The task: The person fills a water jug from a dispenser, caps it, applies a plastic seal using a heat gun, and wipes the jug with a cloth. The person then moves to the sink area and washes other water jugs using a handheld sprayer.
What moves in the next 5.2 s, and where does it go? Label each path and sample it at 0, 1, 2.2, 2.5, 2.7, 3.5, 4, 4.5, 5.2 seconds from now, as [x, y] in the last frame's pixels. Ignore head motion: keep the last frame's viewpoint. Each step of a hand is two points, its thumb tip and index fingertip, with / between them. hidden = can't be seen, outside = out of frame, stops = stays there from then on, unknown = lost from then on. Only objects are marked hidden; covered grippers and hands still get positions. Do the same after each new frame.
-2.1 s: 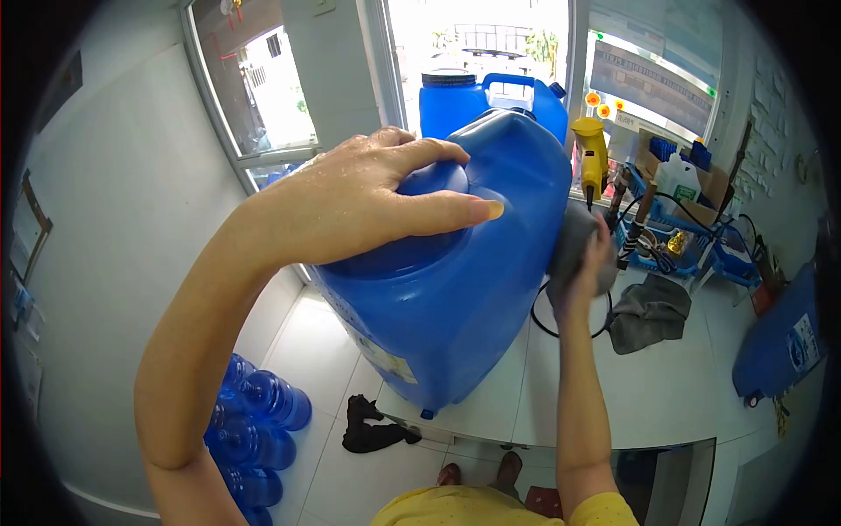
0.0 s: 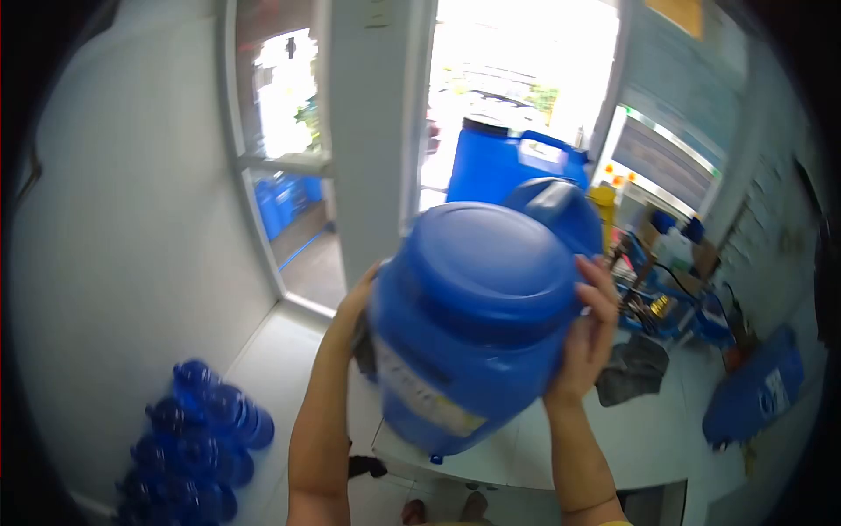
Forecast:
blue water jug with name label: [473, 322] [540, 302] [512, 321] [530, 328] [527, 328] [497, 336] stops
gray wiping cloth: [364, 345] [538, 414] [608, 365] stops
blue printed plastic seal band: hidden hidden [715, 233] [703, 230] [701, 230] [717, 221] [740, 210] [596, 281] [488, 262]
left hand: [389, 289]/[395, 274] [632, 443]/[634, 393] [624, 206]/[577, 203] [667, 239]/[622, 230] [667, 236]/[626, 227] [688, 237]/[648, 192] [742, 205]/[714, 194] [583, 286]/[505, 200] [451, 200]/[411, 205]
right hand: [554, 318]/[558, 286] [608, 394]/[595, 379] [682, 292]/[681, 284] [711, 233]/[709, 223] [708, 232]/[708, 228] [721, 207]/[723, 206] [747, 207]/[729, 164] [626, 242]/[617, 228] [524, 199]/[512, 186]

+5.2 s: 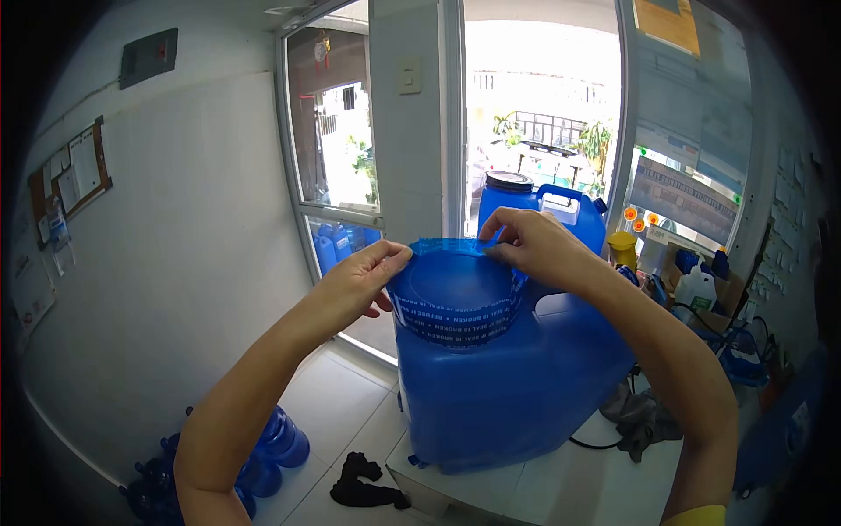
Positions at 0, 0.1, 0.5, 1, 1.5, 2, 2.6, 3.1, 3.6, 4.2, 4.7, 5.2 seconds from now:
blue water jug with name label: [499, 375] [499, 375] [499, 375] [499, 375] [506, 365] [513, 365] [503, 363] [506, 366] [510, 363] [517, 364] stops
blue printed plastic seal band: [453, 296] [454, 295] [457, 298] [460, 299] [493, 312] [487, 310] [469, 319] [472, 319] [472, 318] [473, 319] [479, 310] [468, 309]
yellow Stanley heat gun: [623, 250] [623, 250] [623, 250] [623, 250] [622, 260] [639, 241] [770, 115] [693, 183] [631, 190] [634, 188] [574, 137] [611, 142]
left hand: [415, 252]/[408, 255] [409, 257]/[403, 262] [456, 338]/[397, 247] [442, 323]/[398, 230] [546, 307]/[513, 261] [540, 308]/[511, 265] [542, 304]/[502, 258] [545, 300]/[507, 266] [542, 303]/[507, 248] [541, 300]/[499, 218] [532, 267]/[473, 188] [488, 319]/[432, 222]
right hand: [492, 249]/[489, 239] [485, 251]/[486, 242] [518, 323]/[481, 231] [522, 322]/[490, 229] [610, 265]/[627, 271] [634, 246]/[632, 255] [787, 201]/[784, 190] [742, 224]/[742, 204] [689, 220]/[689, 195] [693, 213]/[692, 180] [650, 161]/[650, 136] [681, 154]/[673, 122]

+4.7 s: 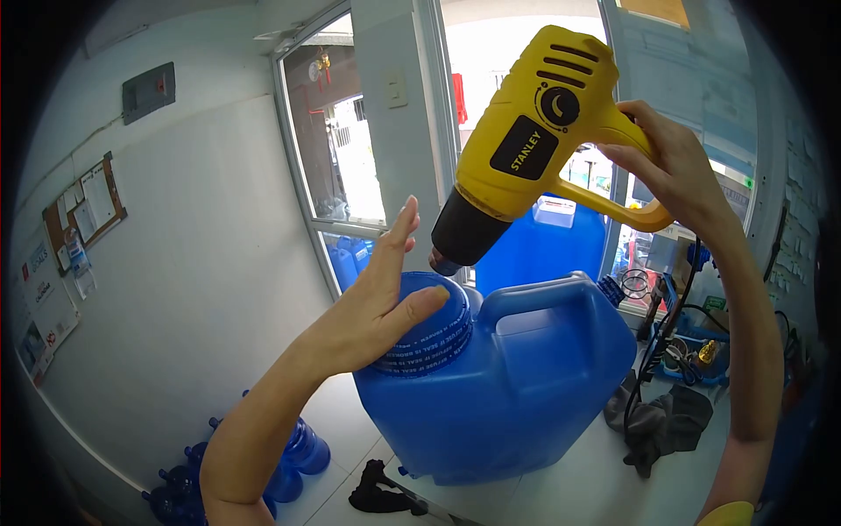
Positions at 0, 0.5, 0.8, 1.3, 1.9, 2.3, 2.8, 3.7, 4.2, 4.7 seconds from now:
blue water jug with name label: [493, 381] [485, 382] [482, 385] [476, 387] [480, 390] [474, 387] [474, 387] [474, 387] [477, 380] [517, 365]
yellow Stanley heat gun: [532, 138] [574, 137] [472, 110] [361, 118] [450, 115] [345, 135] [506, 109] [358, 131] [533, 108] [673, 207]
left hand: [444, 298]/[413, 212] [423, 347]/[369, 252] [406, 367]/[345, 268] [403, 370]/[312, 270] [401, 370]/[314, 282] [313, 337]/[302, 292] [353, 247]/[405, 246] [305, 241]/[389, 237] [404, 266]/[424, 273] [475, 353]/[468, 286]
right hand: [616, 153]/[619, 123] [652, 139]/[642, 102] [551, 97]/[556, 67] [453, 61]/[456, 27] [568, 50]/outside [399, 77]/[414, 33] [564, 81]/[572, 45] [411, 80]/[427, 40] [605, 81]/[603, 41] [692, 205]/[704, 188]

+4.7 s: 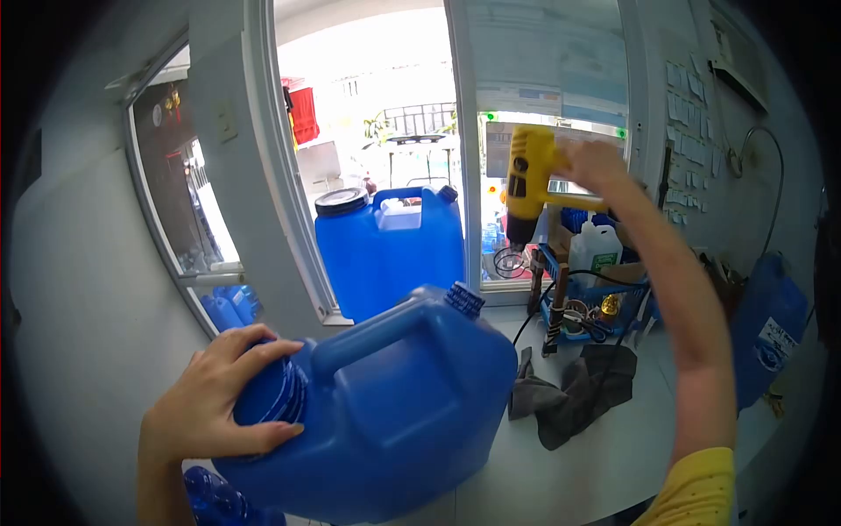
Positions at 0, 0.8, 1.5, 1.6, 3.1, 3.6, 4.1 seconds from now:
blue water jug with name label: [374, 414] [374, 399] [387, 377] [387, 363] [541, 394] stops
blue printed plastic seal band: [269, 401] [262, 338] [262, 338] [262, 338] hidden hidden hidden
yellow Stanley heat gun: [532, 178] [517, 229] [515, 243] stops
left hand: [301, 434]/[289, 345] [205, 425]/[214, 392] [289, 383]/[303, 375] [293, 381]/[306, 374] unknown
right hand: [554, 171]/[567, 150] [535, 237]/[544, 219] [508, 294]/[502, 281] [505, 345]/[495, 336] unknown

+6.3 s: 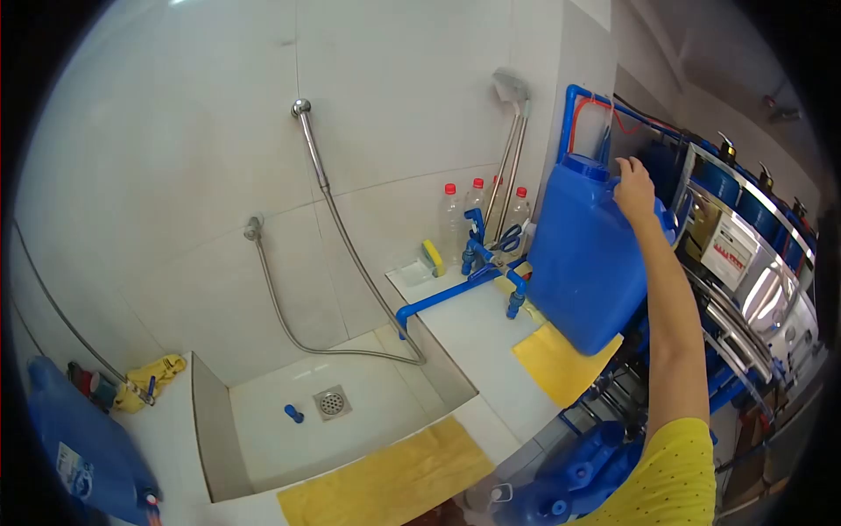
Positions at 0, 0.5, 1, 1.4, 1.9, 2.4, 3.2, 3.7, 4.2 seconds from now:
blue rectangular water jug: hidden [627, 249] [383, 280] [321, 397] [370, 376] stops
blue rectangular water jug: [598, 443] [598, 443] [598, 443] [598, 443] [598, 443] [593, 450] [700, 357] [638, 252] [619, 272]

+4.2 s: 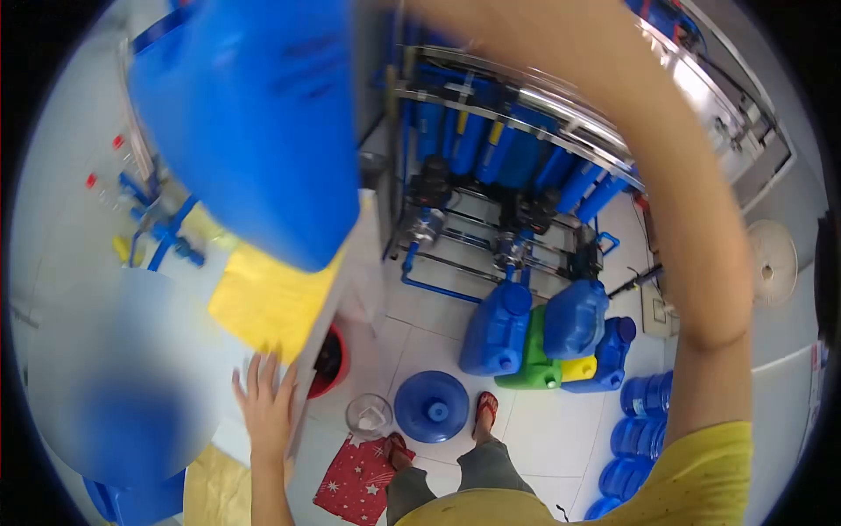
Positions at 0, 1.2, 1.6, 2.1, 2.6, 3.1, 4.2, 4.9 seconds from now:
blue rectangular water jug: [256, 125] [219, 211] stops
blue rectangular water jug: [497, 329] [478, 324] [414, 318] [389, 323] stops
pale blue square jerrycan: [574, 318] [580, 315] [578, 316] [575, 335] [567, 348] [546, 335] [499, 335] [496, 341]
green water jug: [531, 358] [531, 358] [531, 358] [531, 358] [521, 347] [506, 342] [460, 306] [460, 306]
yellow water jug: [577, 368] [577, 368] [577, 368] [577, 368] [577, 368] [574, 313] [515, 296] [504, 295]
dark blue jug with navy lid: [608, 358] [608, 358] [608, 358] [608, 358] [614, 357] [594, 353] [552, 347] [546, 326]
left hand: [299, 399]/[303, 375] [486, 324]/[467, 317] [433, 315]/[416, 308] [495, 331]/[495, 329] [532, 326]/[530, 333] [520, 309]/[521, 317] [458, 298]/[449, 295] [440, 323]/[426, 318]
right hand: [447, 31]/outside [591, 335]/[598, 327] [592, 335]/[600, 328] [619, 334]/[618, 335] [612, 363]/[621, 362] [598, 361]/[600, 355] [545, 361]/[550, 356] [551, 336]/[543, 334]

